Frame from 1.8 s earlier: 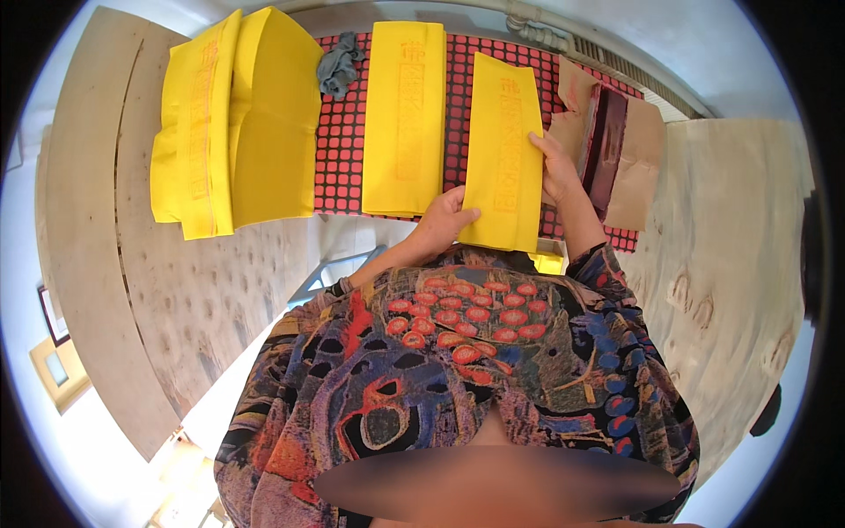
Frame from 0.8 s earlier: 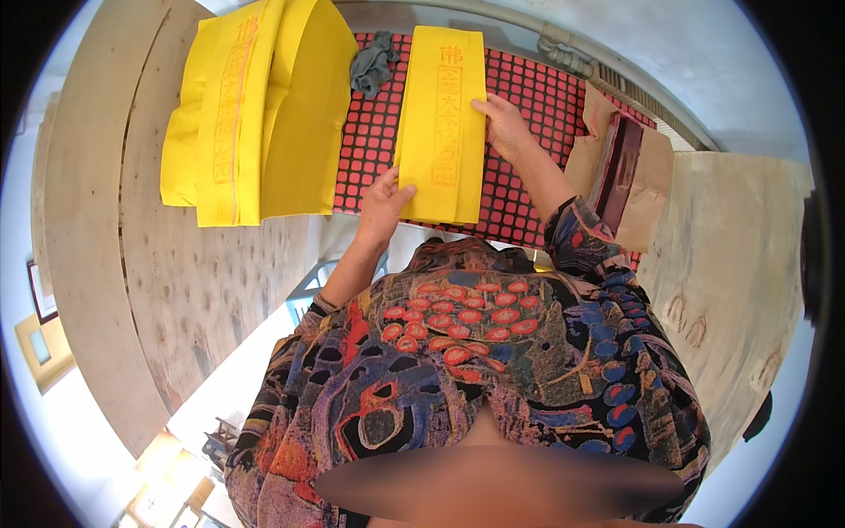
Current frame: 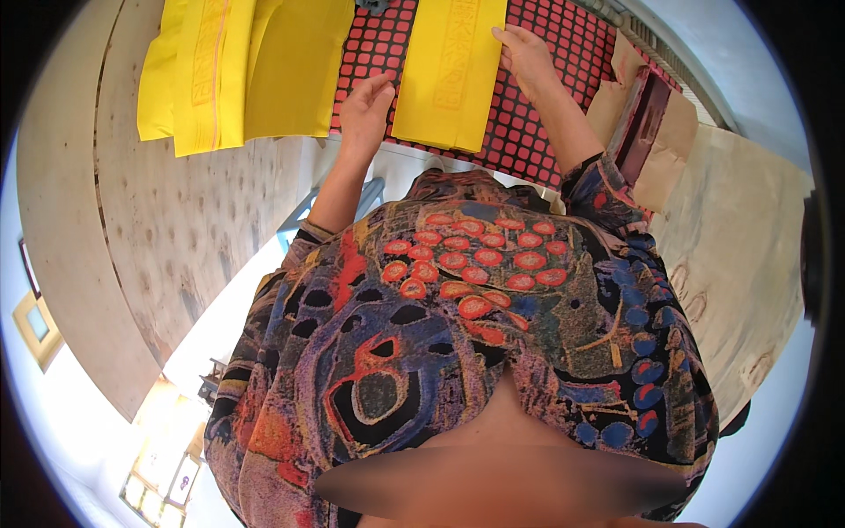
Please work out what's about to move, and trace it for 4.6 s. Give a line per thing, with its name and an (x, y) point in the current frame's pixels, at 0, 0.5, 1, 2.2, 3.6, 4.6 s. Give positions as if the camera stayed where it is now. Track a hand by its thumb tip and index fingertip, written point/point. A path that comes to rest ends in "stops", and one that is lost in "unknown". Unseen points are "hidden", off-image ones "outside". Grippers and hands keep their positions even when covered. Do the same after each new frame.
yellow paper envelope with red print: (452, 63) (454, 56) (459, 49) outside hidden hidden
yellow paper envelope with red print and pink stripe: (211, 63) (211, 63) (211, 63) (236, 16) (461, 42) (459, 65)
left hand: (390, 90)/(387, 78) (403, 79)/(396, 66) (414, 79)/(408, 65) (374, 108)/(382, 99) (435, 53)/(443, 39) (391, 62)/(395, 56)
right hand: (495, 28)/(487, 25) (505, 51)/(494, 55) (504, 58)/(489, 60) outside (498, 30)/(490, 30) (495, 32)/(490, 33)

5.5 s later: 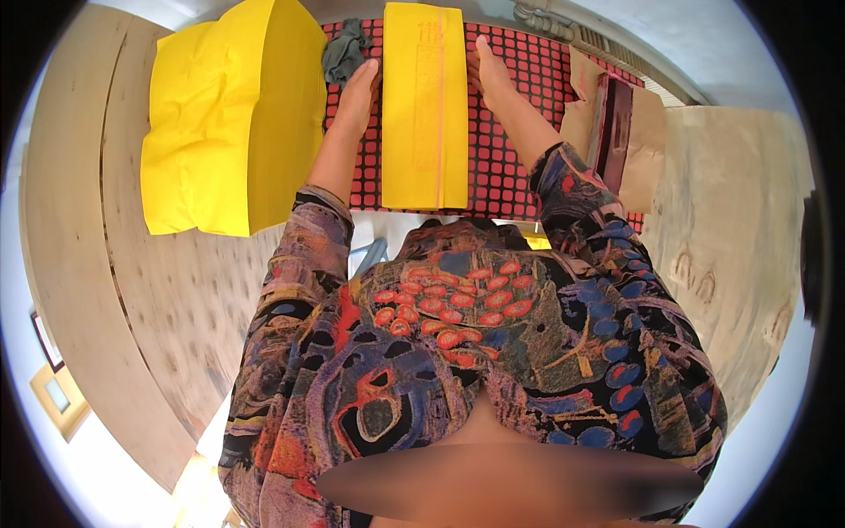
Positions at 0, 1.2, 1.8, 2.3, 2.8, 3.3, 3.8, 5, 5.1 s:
stack of yellow printed paper envelopes: (425, 108) (425, 108) (420, 144) (413, 151) (420, 142) (420, 104) (410, 99) (404, 102) (402, 102)
left hand: (370, 61)/(377, 60) (341, 63)/(357, 60) (352, 118)/(377, 102) (348, 135)/(369, 117) (346, 138)/(363, 130) (369, 120)/(384, 127) (361, 117)/(378, 128) (347, 124)/(371, 131) (342, 117)/(373, 125)
right hand: (480, 40)/(469, 55) (496, 48)/(472, 52) (490, 101)/(456, 103) (471, 108)/(437, 105) (484, 99)/(468, 105) (469, 84)/(457, 106) (459, 85)/(445, 112) (430, 104)/(415, 111) (430, 103)/(414, 112)

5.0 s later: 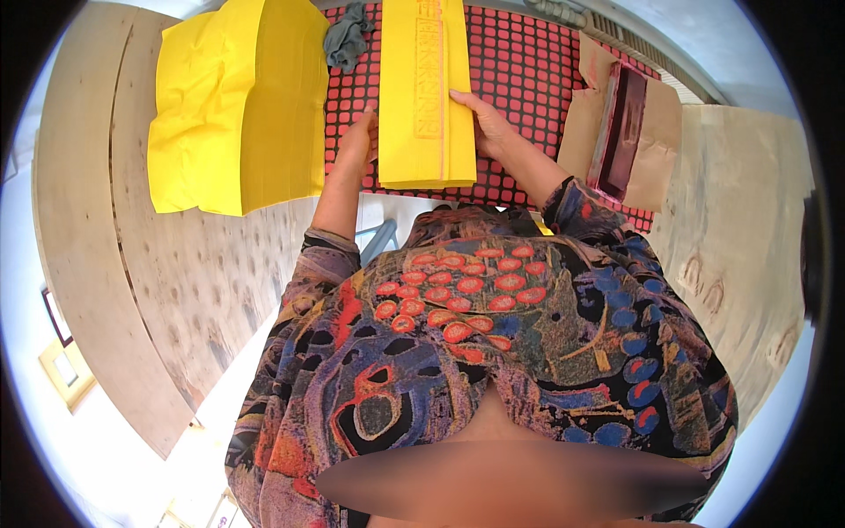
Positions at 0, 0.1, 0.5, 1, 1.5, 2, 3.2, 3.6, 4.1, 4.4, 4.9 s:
stack of yellow printed paper envelopes: (426, 87) (424, 87) (422, 88) (420, 87) (438, 72) (433, 39) (452, 90) (449, 86) (456, 84) (455, 82) (459, 97)
left hand: (367, 104)/(390, 114) (363, 97)/(393, 108) (374, 57)/(399, 73) (393, 63)/(402, 74) (405, 39)/(407, 31) (414, 62)/(408, 38) (437, 85)/(430, 87) (450, 88)/(431, 80) (431, 17)/(419, 21) (434, 16)/(422, 19) (416, 40)/(432, 39)
right hand: (452, 90)/(436, 97) (452, 90)/(435, 98) (451, 93)/(437, 102) (457, 46)/(443, 61) (455, 18)/(450, 6) (475, 47)/outside (490, 66)/(481, 77) (506, 40)/(502, 50) outside/(498, 13) outside/(486, 4) (525, 14)/(503, 22)

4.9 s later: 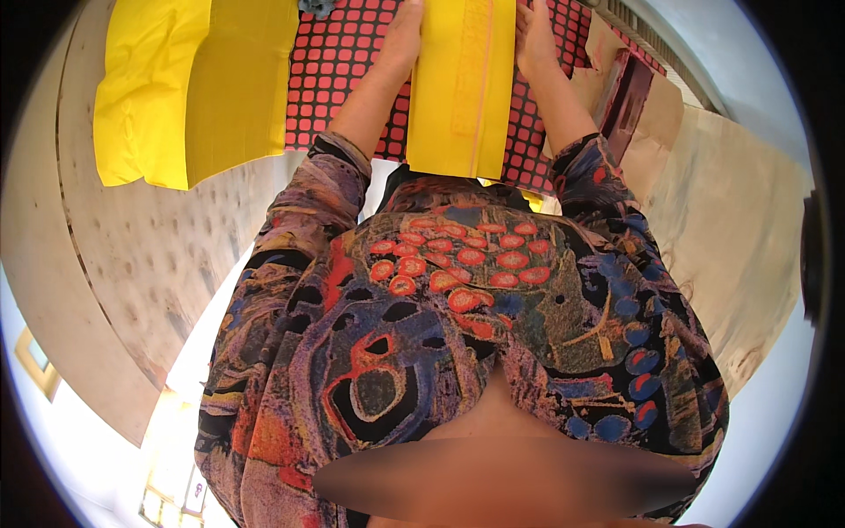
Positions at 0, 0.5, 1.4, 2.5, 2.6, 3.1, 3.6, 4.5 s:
stack of yellow printed paper envelopes: (463, 77) (476, 52) (513, 43) (513, 43) (513, 43) (513, 43) (513, 43) hidden
left hand: (414, 3)/(429, 4) (411, 41)/(424, 31) (373, 59)/(394, 58) (306, 57)/(315, 73) (291, 74)/(299, 91) (386, 172)/(384, 183) (383, 210)/(366, 213) (304, 319)/(293, 320)
right hand: outside (534, 39)/(495, 36) (549, 88)/(525, 89) (489, 203)/(492, 205) (493, 189)/(496, 192) (484, 174)/(482, 176) (527, 192)/(522, 197) (548, 179)/(543, 193)

